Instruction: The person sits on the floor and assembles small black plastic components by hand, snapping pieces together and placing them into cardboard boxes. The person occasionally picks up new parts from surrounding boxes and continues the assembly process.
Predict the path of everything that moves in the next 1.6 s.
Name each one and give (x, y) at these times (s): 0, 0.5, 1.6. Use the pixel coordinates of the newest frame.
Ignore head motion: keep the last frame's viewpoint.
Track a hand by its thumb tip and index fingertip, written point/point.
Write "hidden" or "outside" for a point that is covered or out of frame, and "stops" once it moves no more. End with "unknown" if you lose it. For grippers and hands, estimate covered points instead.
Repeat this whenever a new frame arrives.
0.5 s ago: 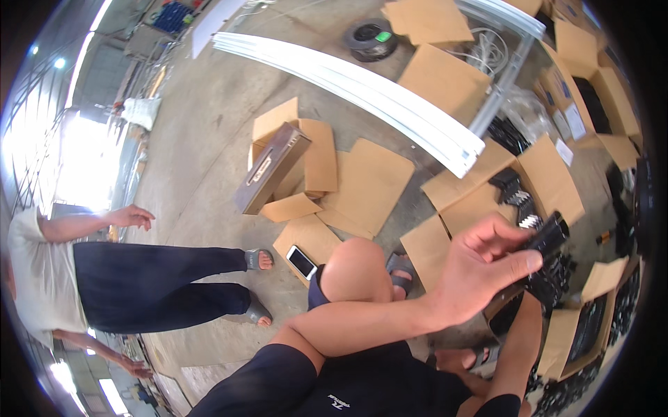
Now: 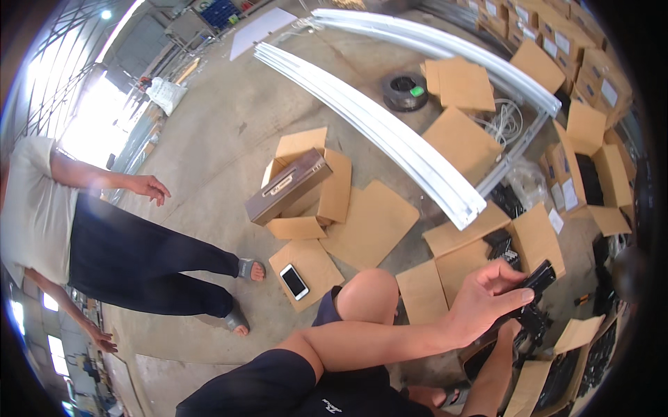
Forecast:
black plastic assembly: (535, 290) (541, 290) (531, 327)
small metal screw: hidden (551, 317) (539, 337)
left hand: (525, 296)/(523, 283) (532, 291)/(531, 279) (525, 326)/(525, 315)
right hand: (507, 315)/(508, 316) (548, 317)/(550, 316) (540, 344)/(544, 336)

